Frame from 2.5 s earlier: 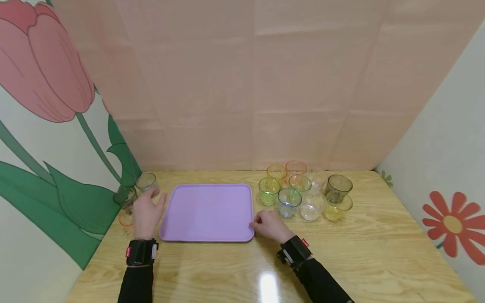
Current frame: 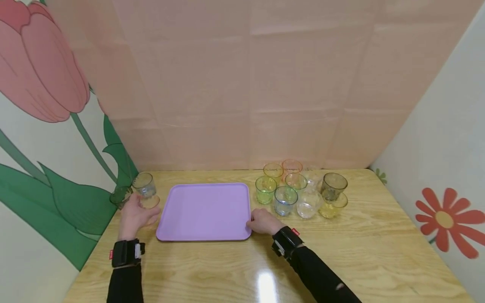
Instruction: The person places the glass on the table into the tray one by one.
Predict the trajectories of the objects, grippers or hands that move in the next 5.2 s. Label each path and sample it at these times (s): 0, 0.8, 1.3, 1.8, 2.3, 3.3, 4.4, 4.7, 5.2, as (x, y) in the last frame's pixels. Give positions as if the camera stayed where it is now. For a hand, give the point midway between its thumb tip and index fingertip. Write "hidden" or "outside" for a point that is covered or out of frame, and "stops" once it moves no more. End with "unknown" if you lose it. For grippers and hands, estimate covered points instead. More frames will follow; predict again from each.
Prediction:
pink glass: (149, 209) (168, 198) (173, 192) (172, 186) stops
left hand: (163, 201) (181, 193) (188, 187) (187, 180) (190, 182) (188, 184) (181, 176) (176, 177) (163, 181)

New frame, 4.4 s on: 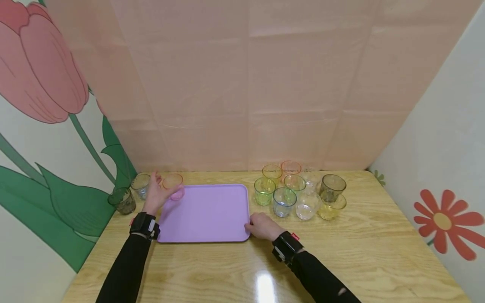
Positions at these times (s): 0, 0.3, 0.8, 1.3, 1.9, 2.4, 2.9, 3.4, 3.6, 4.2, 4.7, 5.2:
dark smoky glass: (123, 201) (123, 201) (123, 201) (123, 201) (123, 201) (123, 201) (122, 198) (123, 200) (123, 202) (124, 201) (128, 200) (136, 197)
left hand: (180, 177) (175, 178) (162, 182) (151, 186) (134, 194) (129, 195) (132, 197) (134, 198) (134, 198) (138, 196) (142, 193) (152, 190)

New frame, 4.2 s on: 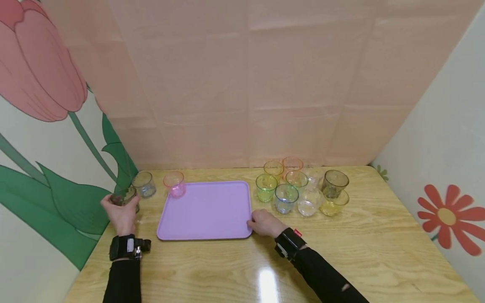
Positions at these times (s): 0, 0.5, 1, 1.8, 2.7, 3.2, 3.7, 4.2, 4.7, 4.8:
dark smoky glass: (125, 199) (129, 198) (137, 195) (161, 197) (170, 201) stops
left hand: (139, 193) (143, 190) (153, 187) (176, 190) (186, 197) stops

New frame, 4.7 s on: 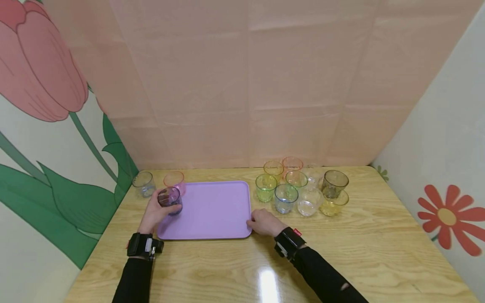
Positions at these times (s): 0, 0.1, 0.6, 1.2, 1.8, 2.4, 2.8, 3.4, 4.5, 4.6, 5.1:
pale blue glass: (144, 184) (144, 184) (144, 184) (144, 184) (144, 184) (144, 184) (144, 184) (145, 184) (143, 190) (142, 191) (142, 195)

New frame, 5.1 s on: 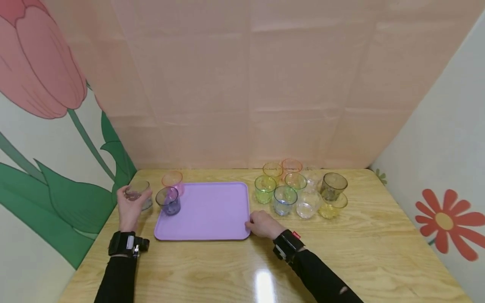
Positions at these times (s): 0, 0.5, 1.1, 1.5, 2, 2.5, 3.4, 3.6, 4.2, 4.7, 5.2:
pale blue glass: (140, 195) (138, 195) (140, 195) (144, 199) (147, 207) (157, 215) (162, 220) stops
left hand: (152, 187) (151, 187) (153, 187) (159, 191) (163, 202) (173, 211) (177, 218) (177, 217) (162, 203) (165, 207) (167, 211)
right hand: (261, 227) (262, 227) (261, 227) (262, 227) (262, 226) (262, 227) (262, 227) (262, 227) (261, 226) (263, 226) (268, 218)

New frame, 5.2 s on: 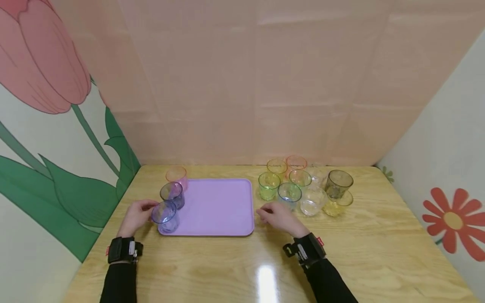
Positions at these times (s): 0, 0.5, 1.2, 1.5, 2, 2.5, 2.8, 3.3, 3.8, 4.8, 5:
yellow glass: (338, 204) (338, 204) (338, 204) (338, 204) (338, 204) (343, 204) (347, 200) (349, 192) (339, 185) (293, 171) (286, 170)
left hand: (171, 207) (171, 214) (173, 219) stops
right hand: (271, 215) (304, 188) (354, 189) (352, 194) (351, 195) (355, 193) (357, 189) (360, 182) (342, 177) (299, 163) (293, 162)

